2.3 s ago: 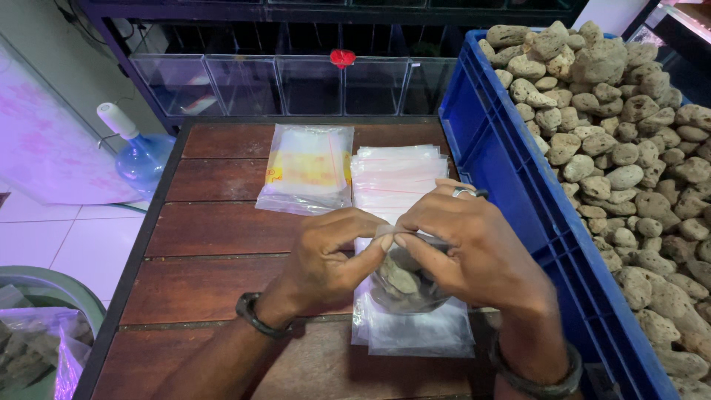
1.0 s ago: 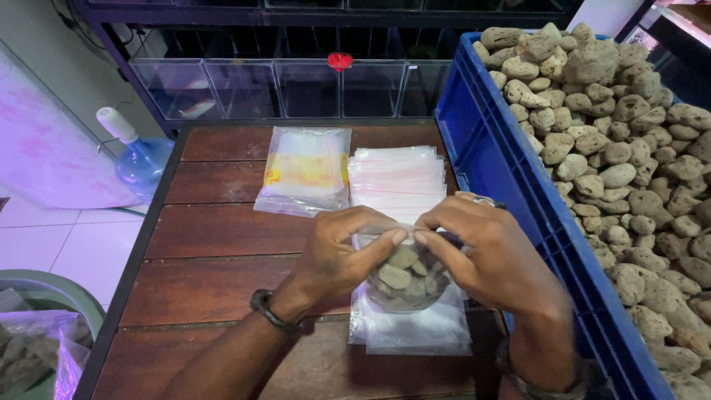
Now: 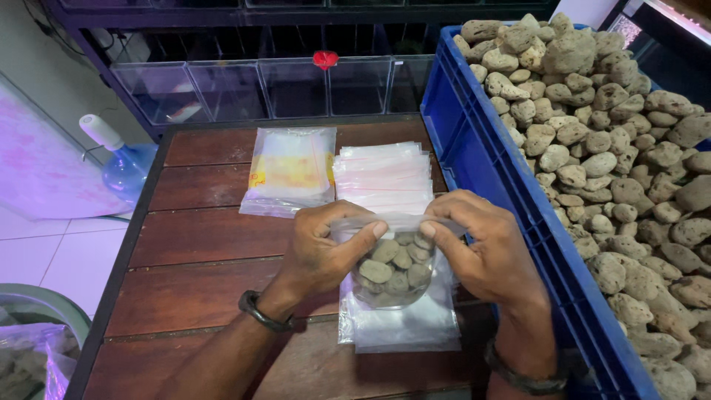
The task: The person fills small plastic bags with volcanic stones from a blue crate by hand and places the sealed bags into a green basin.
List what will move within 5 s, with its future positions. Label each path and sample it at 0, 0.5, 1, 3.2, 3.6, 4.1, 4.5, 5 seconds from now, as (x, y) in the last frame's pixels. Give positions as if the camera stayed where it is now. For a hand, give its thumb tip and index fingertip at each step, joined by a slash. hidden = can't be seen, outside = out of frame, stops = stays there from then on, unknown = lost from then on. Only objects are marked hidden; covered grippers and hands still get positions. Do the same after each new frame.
clear zip bag of stones: (392, 261) (390, 259) (390, 259) outside hidden outside outside outside
left hand: (381, 227)/(378, 228) (375, 214)/(374, 215) (372, 211)/(372, 212) (182, 318)/(180, 306) outside outside outside outside
right hand: (424, 225)/(424, 228) (436, 213)/(439, 215) (448, 209)/(451, 213) unknown

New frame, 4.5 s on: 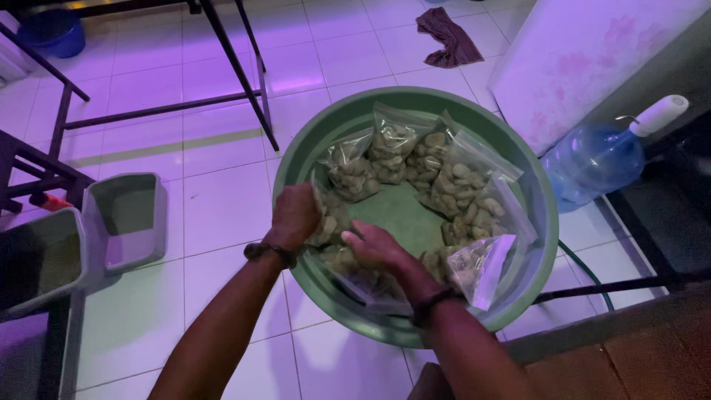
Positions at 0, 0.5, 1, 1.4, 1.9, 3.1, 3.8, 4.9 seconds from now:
clear zip bag of stones: (325, 218) (343, 249) (407, 284) hidden hidden hidden hidden hidden
left hand: (316, 203)/(310, 202) (345, 220)/(339, 219) (581, 321)/(579, 317) outside outside outside outside outside
right hand: (340, 229)/(351, 222) (343, 248)/(352, 236) (626, 369)/(627, 334) outside outside outside outside outside

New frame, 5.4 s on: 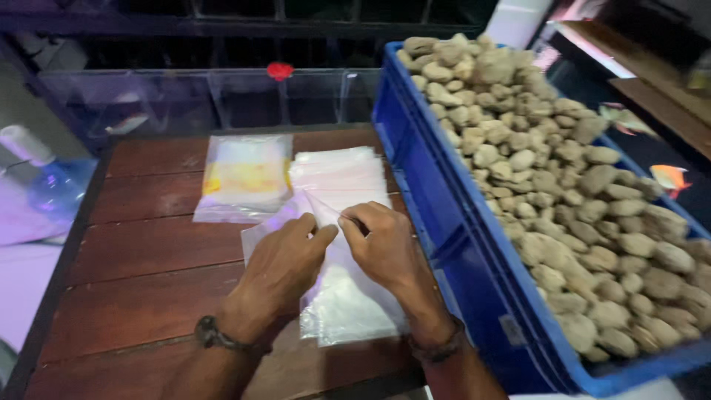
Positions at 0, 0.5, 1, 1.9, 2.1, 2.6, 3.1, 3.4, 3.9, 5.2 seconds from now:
clear zip bag: (306, 231) (350, 235) (430, 238) (474, 238) (469, 236) (477, 232) (477, 235) (478, 236) (470, 236) (463, 232)
handful of volcanic stones: hidden hidden hidden hidden hidden (524, 243) (550, 243) (562, 210) (518, 179) (440, 257)
left hand: (319, 251)/(329, 234) (358, 245)/(368, 245) (383, 254)/(378, 246) (466, 244)/(451, 241) (457, 234)/(442, 234) (465, 238)/(450, 234) (470, 243)/(455, 238) (468, 238)/(454, 230) (466, 236)/(451, 233) (449, 234)/(441, 231)
right hand: (341, 220)/(341, 219) (386, 214)/(386, 217) (477, 201)/(482, 211) (505, 260)/(500, 221) (513, 261)/(523, 244) (511, 263)/(520, 240) (529, 256)/(533, 234) (542, 220)/(538, 200) (482, 195)/(481, 207) (507, 297)/(480, 226)

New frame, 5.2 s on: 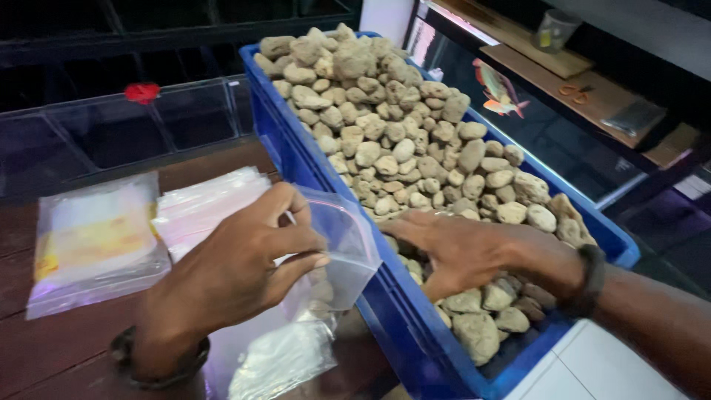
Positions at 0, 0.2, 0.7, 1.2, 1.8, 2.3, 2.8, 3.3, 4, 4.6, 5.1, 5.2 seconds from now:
clear zip bag: (336, 258) (338, 256) (340, 255) (337, 262) (327, 265) (321, 273) (315, 278) (306, 266) (306, 258) (322, 260) stops
handful of volcanic stones: (320, 291) (325, 290) (328, 287) (320, 290) (306, 294) (299, 305) hidden hidden hidden hidden hidden hidden
handful of volcanic stones: hidden (409, 246) (413, 259) (420, 265) (408, 180) (330, 195) (322, 190) (304, 287) hidden hidden hidden hidden
left hand: (323, 263)/(314, 262) (327, 266)/(316, 263) (321, 267)/(324, 258) (315, 266)/(321, 258) (312, 259)/(310, 265) (298, 255)/(288, 274) (290, 251)/(291, 265) (279, 246)/(268, 261) (277, 236)/(270, 248) (298, 248)/(284, 261) (301, 257)/(292, 263) (302, 261)/(295, 262)
right hand: (404, 306)/(370, 232) (402, 279)/(380, 242) (392, 276)/(360, 244) (407, 282)/(371, 255) (389, 209)/(370, 176) (308, 217)/(301, 205) (275, 183)/(283, 187) (317, 226)/(322, 206) (358, 263)/(355, 258) (430, 269)/(435, 234) (443, 273)/(436, 236) (443, 275)/(436, 236)

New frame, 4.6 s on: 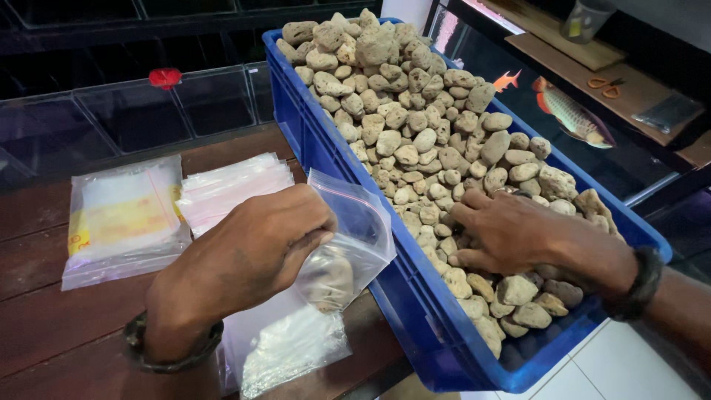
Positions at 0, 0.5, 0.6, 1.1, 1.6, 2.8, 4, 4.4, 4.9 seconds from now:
clear zip bag: (344, 247) (345, 246) (344, 245) (345, 243) (339, 246) (324, 253) (337, 246) stops
handful of volcanic stones: hidden hidden hidden (460, 246) (464, 242) (328, 162) hidden hidden hidden
left hand: (321, 234)/(307, 246) (324, 243)/(315, 249) (324, 247)/(318, 248) (322, 242)/(315, 251) (317, 244)/(310, 252) (299, 213)/(296, 223) (310, 232)/(316, 235) (312, 234)/(315, 237) (307, 239)/(322, 235)
right hand: (448, 262)/(454, 227) (461, 267)/(454, 230) (460, 268)/(454, 229) (469, 271)/(471, 252) (477, 270)/(458, 248) (306, 177)/(313, 184) (472, 205)/(485, 160) (467, 205)/(476, 180) (468, 208)/(471, 179)

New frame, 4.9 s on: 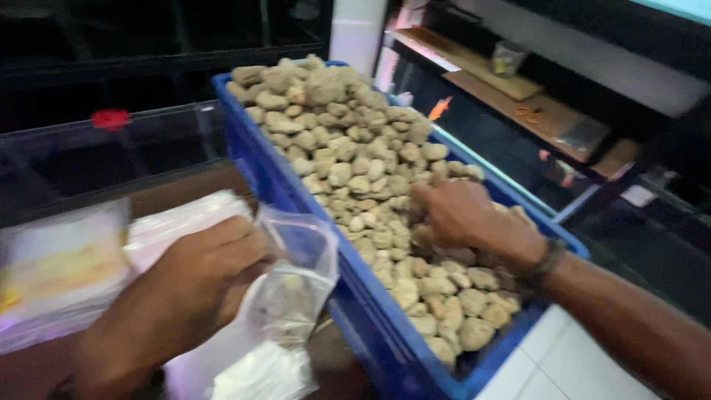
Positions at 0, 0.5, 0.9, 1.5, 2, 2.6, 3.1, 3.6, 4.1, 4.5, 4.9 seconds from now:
clear zip bag: (293, 278) (290, 282) (283, 287) (291, 279) (292, 276) (293, 275) (287, 278) (280, 291) (279, 278) (287, 276) (291, 276)
handful of volcanic stones: (420, 217) (314, 184) (286, 283) hidden hidden hidden hidden hidden hidden hidden hidden
handful of volcanic stones: hidden hidden hidden hidden (402, 227) (410, 241) (378, 200) (281, 199) (283, 278) hidden hidden
left hand: (260, 274)/(275, 268) (258, 263)/(260, 270) (251, 261)/(253, 268) (262, 271)/(270, 272) (256, 271)/(255, 277) (260, 267)/(254, 275) (264, 265)/(258, 273) (242, 263)/(243, 273) (247, 264)/(237, 276) (250, 270)/(252, 275) (255, 271)/(254, 275)
right hand: (418, 231)/(419, 203) (295, 214)/(296, 193) (258, 207)/(294, 227) (393, 232)/(387, 191) (390, 237)/(397, 221) (403, 262)/(409, 238) (364, 223)/(371, 213) (241, 213)/(260, 220) (331, 182)/(325, 189) (366, 266)/(364, 235) (367, 266)/(374, 244)

